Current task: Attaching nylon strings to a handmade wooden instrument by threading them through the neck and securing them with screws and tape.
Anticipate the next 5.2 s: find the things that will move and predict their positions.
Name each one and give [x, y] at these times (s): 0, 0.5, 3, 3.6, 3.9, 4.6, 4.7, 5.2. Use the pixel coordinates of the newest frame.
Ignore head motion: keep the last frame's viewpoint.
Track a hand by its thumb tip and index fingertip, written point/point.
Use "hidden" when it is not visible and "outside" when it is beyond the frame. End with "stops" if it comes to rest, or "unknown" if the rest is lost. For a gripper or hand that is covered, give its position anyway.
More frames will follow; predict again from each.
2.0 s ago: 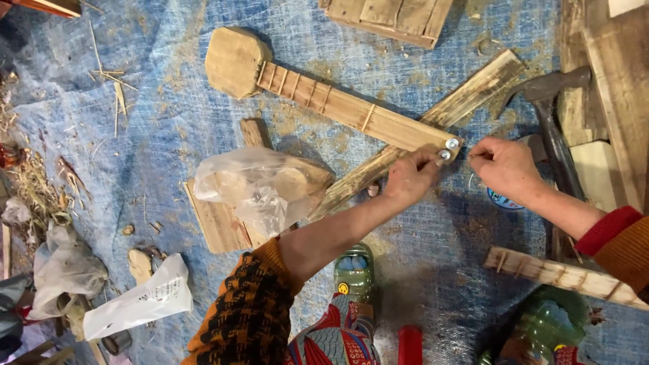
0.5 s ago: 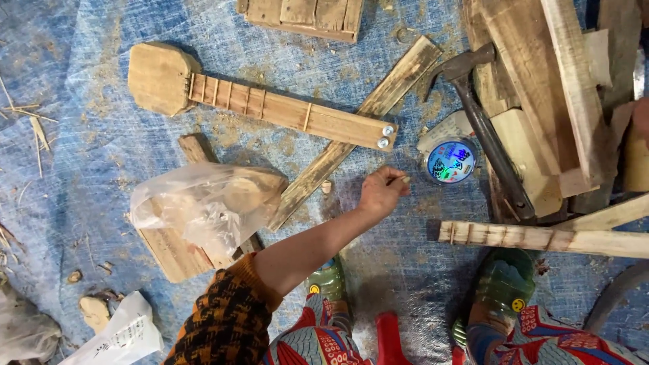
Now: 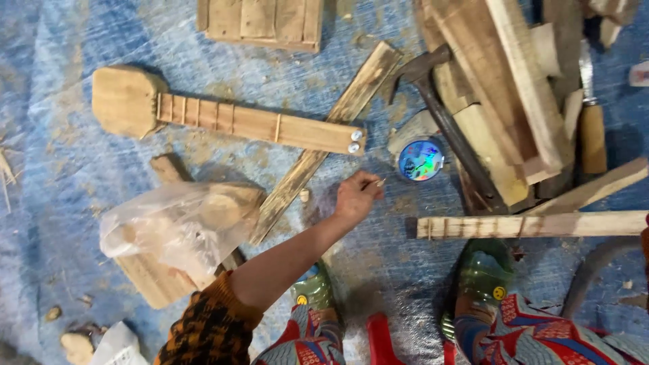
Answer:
curved metal sickle: [588, 266] [588, 266] [358, 209] [367, 194] stops
left hand: [378, 183]/[381, 182] [382, 183]/[385, 182] [379, 197]/[381, 195] [369, 197]/[373, 194] stops

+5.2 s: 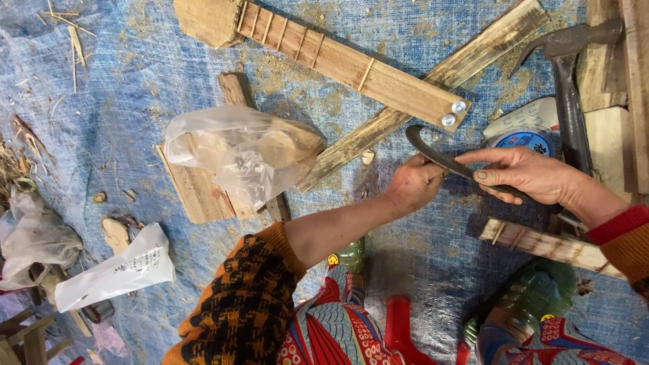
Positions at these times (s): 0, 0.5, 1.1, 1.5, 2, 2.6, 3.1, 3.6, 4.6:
spool of nylon line with blue label: [523, 144] [523, 144] [523, 144] [523, 144] [523, 144] [523, 144] [523, 144] [525, 178] [321, 133]
curved metal sickle: [458, 168] [461, 170] [445, 199] [576, 161] [629, 137] [554, 175] stops
left hand: [438, 175]/[443, 176] [449, 186]/[462, 187] [403, 277]/[398, 269] [388, 267]/[389, 258] [400, 186]/[384, 194] [370, 131]/[370, 130] [394, 172]/[393, 172] [404, 184]/[407, 177] [322, 79]/[332, 82]
right hand: [478, 176]/[457, 161] [477, 177]/[459, 165] [479, 215]/[461, 194] [613, 201]/[605, 172] outside/[639, 172] [623, 166]/[636, 158] [593, 182]/[603, 148] [541, 191]/[538, 130] [381, 103]/[383, 44]

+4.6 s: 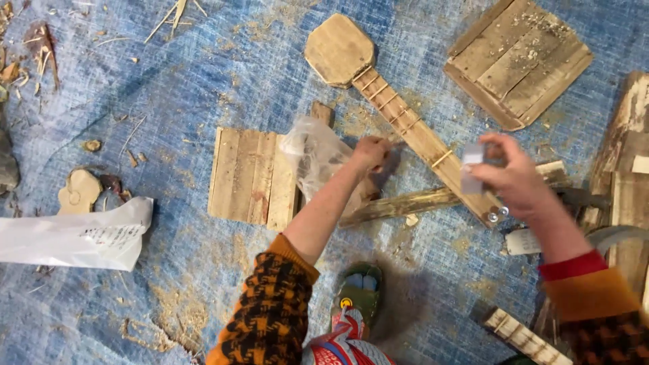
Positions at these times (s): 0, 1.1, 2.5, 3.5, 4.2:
handmade wooden instrument: [398, 114] [414, 119] [459, 182] [455, 173] [455, 173]
spool of nylon line with blue label: [479, 168] [457, 236] [516, 239] [512, 221] [432, 230]
left hand: [392, 141]/[394, 147] [423, 152]/[419, 146] [464, 209]/[457, 204] [406, 210]/[411, 208] [314, 105]/[316, 93]
right hand: [471, 171]/[477, 139] [437, 277]/[429, 231] [482, 277]/[474, 224] [512, 235]/[501, 188] [426, 249]/[447, 218]

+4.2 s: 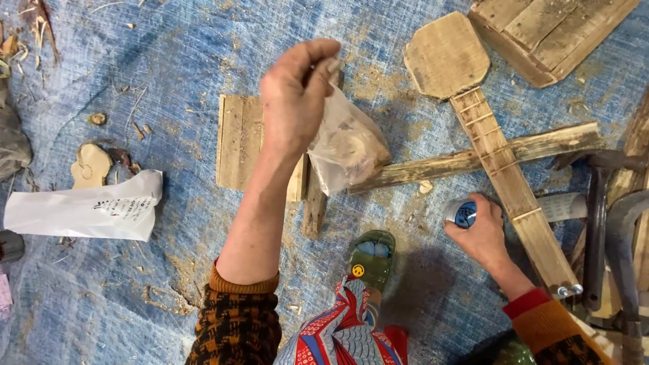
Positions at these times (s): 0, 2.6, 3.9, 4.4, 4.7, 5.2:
spool of nylon line with blue label: [461, 213] outside [642, 150] outside outside [532, 265]
left hand: [330, 64]/[334, 48] [271, 229]/[271, 225] [319, 162]/[329, 173] [236, 165]/[249, 166] [237, 165]/[250, 170] [459, 170]/[494, 93]
right hand: [446, 227]/[471, 194] outside outside/[610, 111] outside/[640, 106] outside [572, 272]/[499, 194]

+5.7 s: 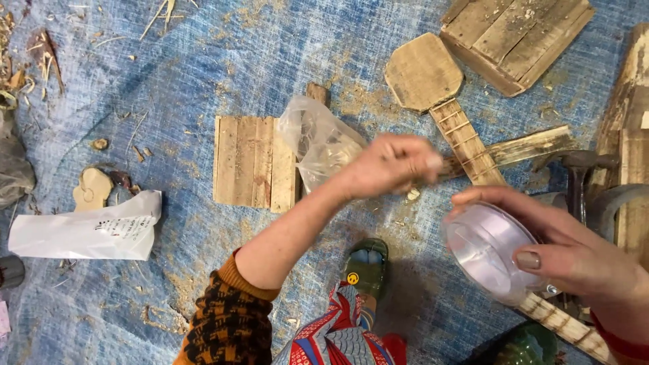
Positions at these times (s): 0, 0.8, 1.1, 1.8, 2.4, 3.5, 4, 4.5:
spool of nylon line with blue label: [492, 251] [529, 247] [520, 227] [505, 180] [492, 186] [517, 160] [526, 138] [506, 200]
left hand: [437, 162]/[440, 173] [455, 171]/[484, 212] [440, 125]/[447, 145] [449, 172]/[464, 170] [440, 178]/[449, 204] [415, 186]/[424, 205] [462, 231]/[463, 245] [455, 216]/[453, 225]
right hand: [513, 259]/[460, 197] [549, 261]/[490, 189] [541, 251]/[499, 171] [523, 190]/[515, 145] [531, 196]/[511, 153] [530, 183]/[518, 142] [559, 159]/[526, 109] [504, 237]/[502, 165]

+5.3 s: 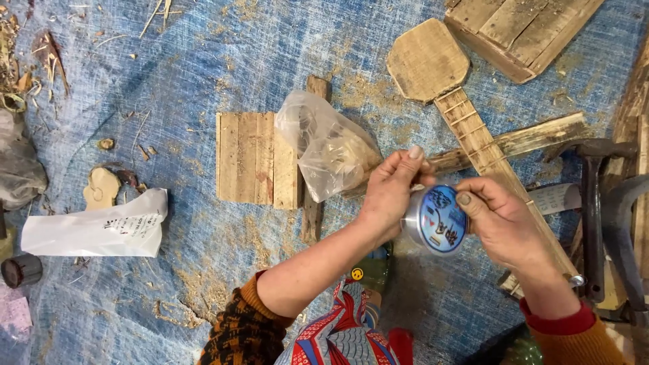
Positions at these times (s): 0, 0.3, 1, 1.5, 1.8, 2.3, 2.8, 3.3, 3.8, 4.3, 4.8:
spool of nylon line with blue label: [436, 218] [426, 209] [440, 191] [493, 161] [487, 182] [461, 198] [511, 145] [477, 186] [469, 172] [559, 132] [598, 103]
left hand: [417, 154]/[426, 164] [396, 140]/[408, 155] [430, 164]/[436, 171] [456, 229]/[464, 227] [425, 186]/[433, 185] [470, 143]/[466, 154] [451, 188]/[457, 179] [455, 144]/[442, 150] [478, 138]/[463, 139] [465, 145]/[465, 147] [445, 197]/[445, 201]
right hand: [462, 202]/[453, 191] [443, 197]/[447, 177] [430, 216]/[455, 180] [517, 166]/[495, 139] [521, 192]/[478, 166] [471, 216]/[456, 175] [546, 145]/[513, 121] [501, 202]/[473, 163] [476, 189]/[482, 143] [579, 139]/[568, 99] [644, 113]/[581, 89]

